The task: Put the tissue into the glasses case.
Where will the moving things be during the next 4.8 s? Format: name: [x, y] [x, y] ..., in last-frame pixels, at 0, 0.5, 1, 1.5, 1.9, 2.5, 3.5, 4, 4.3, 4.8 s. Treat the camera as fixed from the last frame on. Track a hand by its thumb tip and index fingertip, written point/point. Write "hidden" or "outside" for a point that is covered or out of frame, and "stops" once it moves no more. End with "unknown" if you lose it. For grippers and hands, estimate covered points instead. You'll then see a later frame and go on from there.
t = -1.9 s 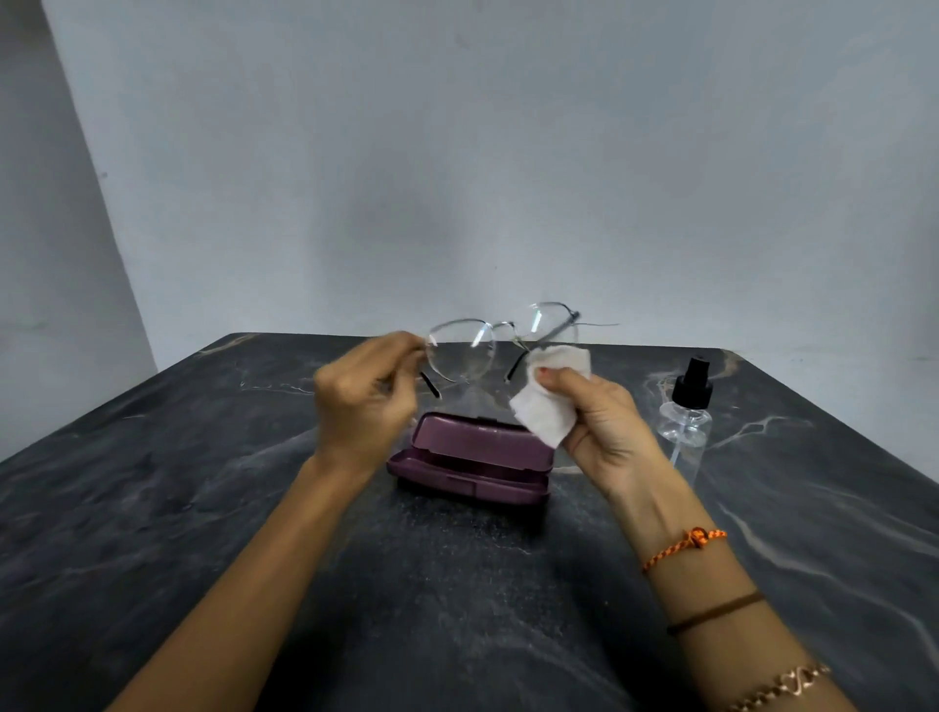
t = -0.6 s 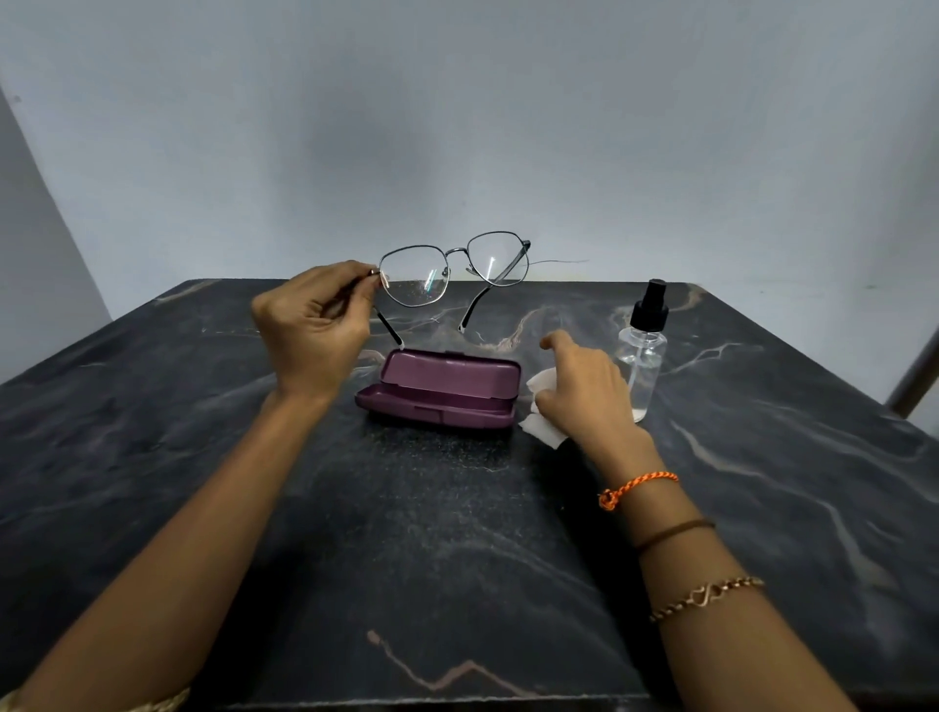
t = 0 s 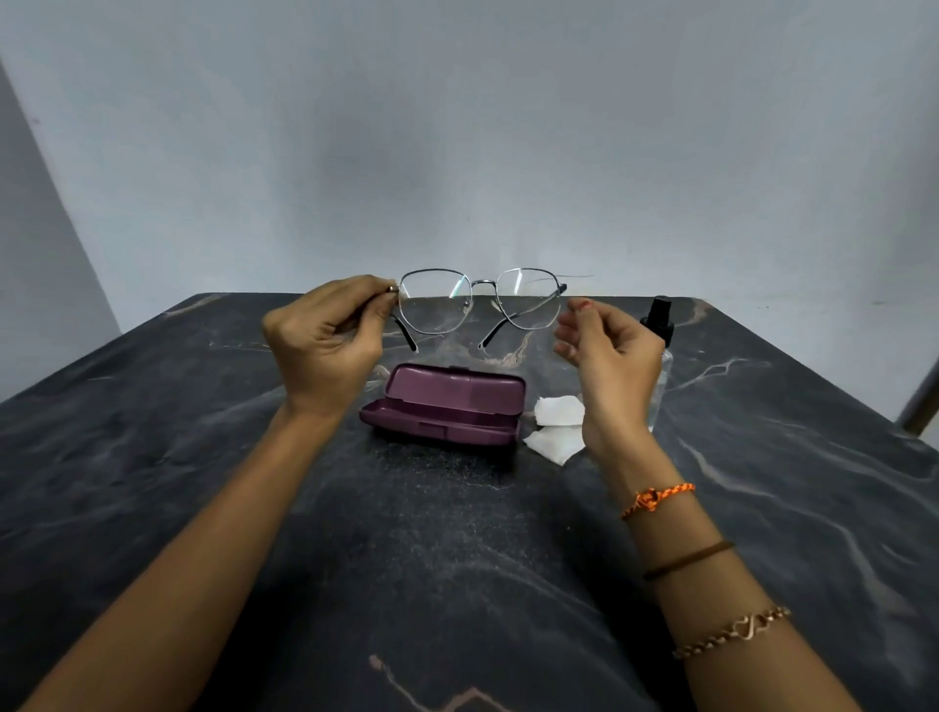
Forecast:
metal-framed glasses: [481, 298] [502, 308] [502, 311] [513, 308] [489, 309] [473, 325] [258, 433] [263, 441] [261, 443] [256, 450]
left hand: [385, 285]/[382, 281] [414, 295]/[408, 291] [405, 307]/[404, 288] [440, 306]/[436, 281] [409, 307]/[407, 285] [396, 306]/[401, 291] [191, 414]/[200, 389] [199, 426]/[209, 401] [194, 425]/[198, 394] [179, 425]/[197, 377]
right hand: [582, 308]/[563, 305] [588, 284]/[567, 297] [583, 287]/[564, 299] [588, 288]/[571, 298] [567, 295]/[550, 299] [540, 324]/[534, 331] [339, 412]/[322, 426] [335, 417]/[326, 422] [338, 419]/[329, 422] [326, 420]/[325, 425]

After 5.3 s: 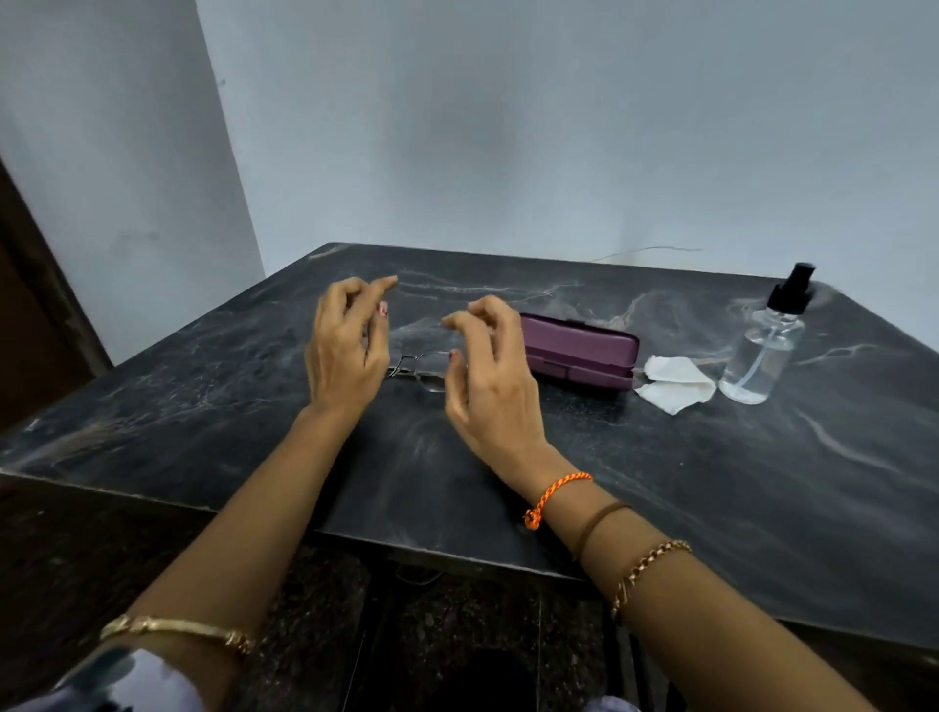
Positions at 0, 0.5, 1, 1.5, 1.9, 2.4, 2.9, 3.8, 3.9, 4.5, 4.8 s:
white tissue: [675, 383] [675, 383] [655, 378] [659, 376] [680, 326] [600, 310] [589, 328] [580, 321] [578, 319] [564, 344] [567, 356]
purple glasses case: [574, 352] [574, 352] [581, 350] [590, 351] [607, 352] [618, 348] [618, 348] [618, 348] [618, 348] [594, 340] [603, 334]
left hand: [377, 304]/[389, 275] [537, 325]/[534, 299] [534, 326]/[530, 309] [544, 332]/[539, 313] [577, 339]/[580, 313] [564, 320]/[572, 315] [560, 320]/[572, 313] [525, 294]/[534, 297] [524, 291]/[527, 300] [517, 311]/[504, 307] [519, 326]/[507, 324]
right hand: [462, 355]/[453, 325] [683, 351]/[673, 342] [681, 380]/[672, 375] [703, 352]/[683, 335] [706, 302]/[699, 281] [625, 299]/[642, 273] [613, 320]/[615, 288] [630, 334]/[634, 313] [631, 325]/[635, 312] [614, 341]/[628, 337] [621, 351]/[631, 349]

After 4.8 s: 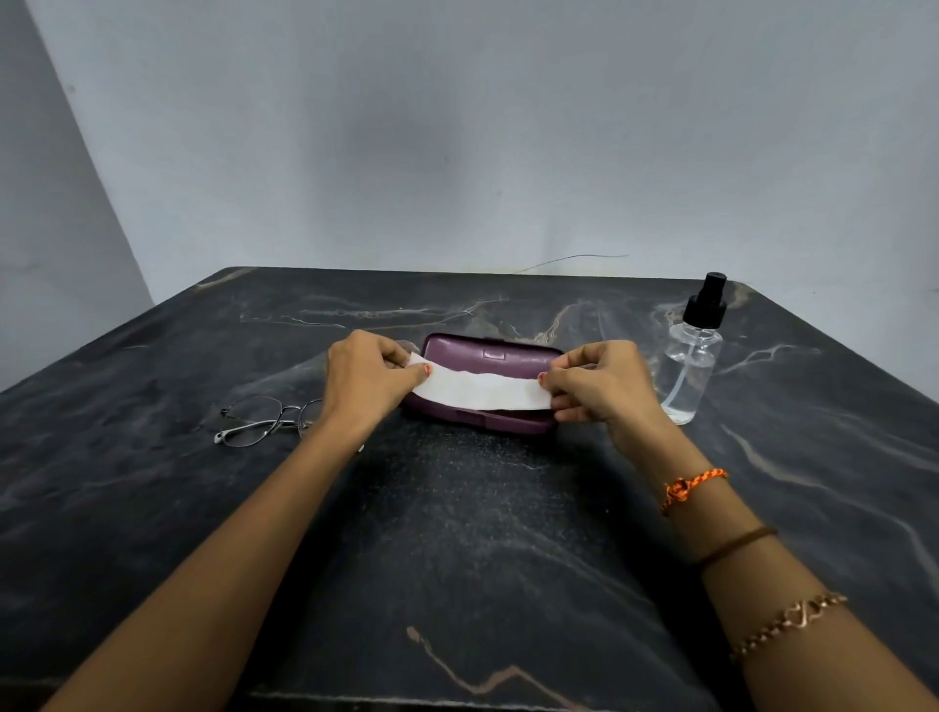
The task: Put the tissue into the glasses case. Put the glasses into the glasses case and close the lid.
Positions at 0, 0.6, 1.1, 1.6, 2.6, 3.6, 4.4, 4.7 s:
white tissue: [480, 389] [498, 402] [499, 407] [502, 410] [506, 405] [500, 414] [508, 418] [508, 418]
purple glasses case: [486, 385] [500, 386] [503, 384] [504, 384] [501, 381] [501, 395] [508, 400] [508, 400]
left hand: [425, 358]/[412, 356] [444, 380]/[424, 383] [447, 394]/[435, 378] [446, 394]/[445, 380] [485, 399]/[476, 392] [499, 410]/[482, 399] [213, 353]/[210, 364] [183, 399]/[209, 386]
right hand: [538, 379]/[547, 377] [557, 393]/[567, 379] [559, 390]/[563, 378] [567, 396]/[564, 366] [513, 411]/[511, 400] [511, 393]/[530, 409] [386, 431]/[387, 381] [380, 415]/[382, 409]

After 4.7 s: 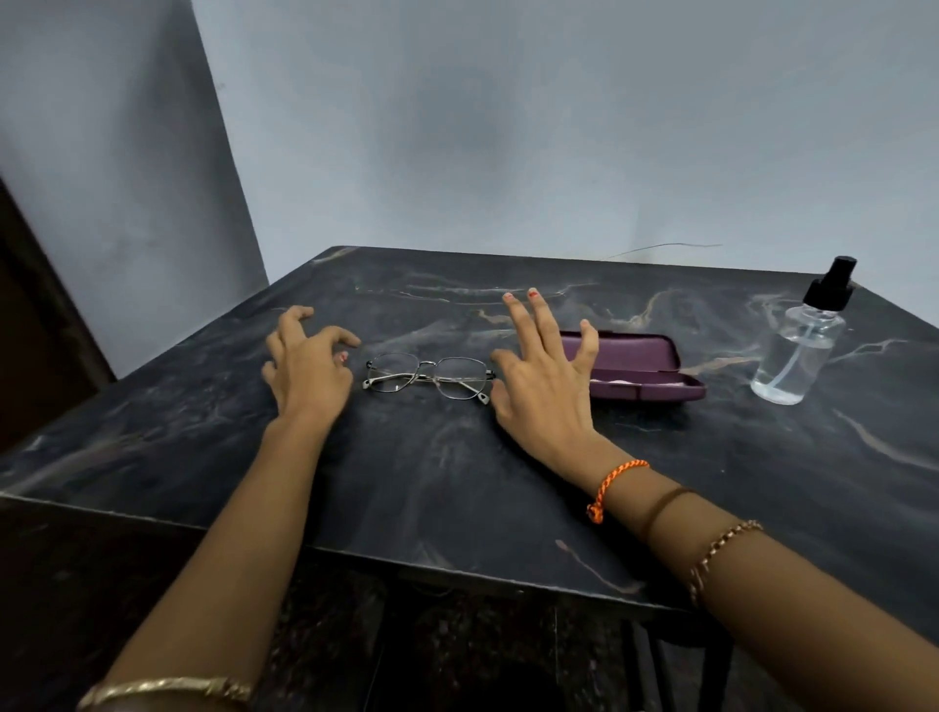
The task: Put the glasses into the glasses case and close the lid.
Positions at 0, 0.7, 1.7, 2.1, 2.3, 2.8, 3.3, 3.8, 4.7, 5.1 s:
metal-framed glasses: [425, 377] [429, 370] [596, 305] [618, 324] [625, 331] [626, 354] [626, 367] [622, 375] [625, 382] [623, 384]
left hand: [335, 351]/[353, 343] [361, 359]/[369, 352] [506, 293]/[522, 279] [548, 300]/[555, 302] [555, 313]/[566, 317] [560, 330]/[566, 328] [563, 344]/[564, 345] [569, 347]/[563, 348] [607, 400]/[577, 351] [604, 401]/[574, 339]
right hand: [503, 375]/[501, 371] [499, 365]/[501, 370] [675, 310]/[664, 311] [688, 322]/[670, 317] [692, 323]/[672, 317] [690, 335]/[673, 348] [688, 349]/[678, 358] [682, 356]/[673, 363] [678, 362]/[680, 375] [678, 362]/[688, 353]

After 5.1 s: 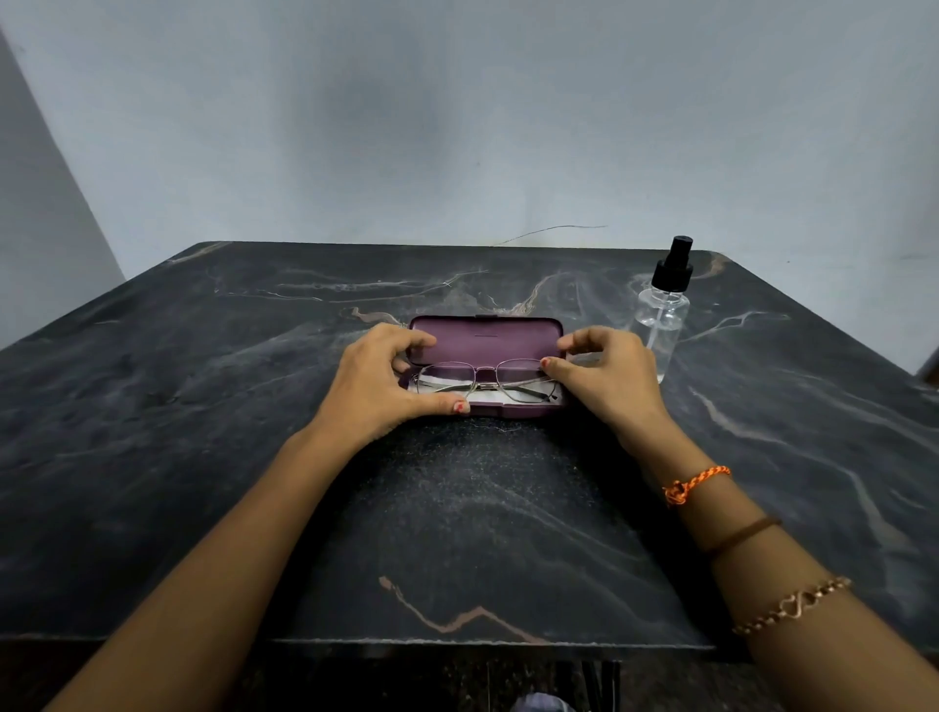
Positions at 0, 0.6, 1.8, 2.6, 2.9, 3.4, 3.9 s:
left hand: [464, 403]/[436, 336] [467, 405]/[405, 296] [450, 409]/[447, 339] [448, 398]/[443, 333] [461, 403]/[450, 333] [455, 375]/[410, 298] [445, 371]/[408, 284]
right hand: [542, 354]/[553, 343] [553, 332]/[553, 311] [501, 414]/[491, 346] [503, 403]/[488, 342] [493, 407]/[489, 333] [501, 397]/[521, 298] [510, 399]/[536, 302]

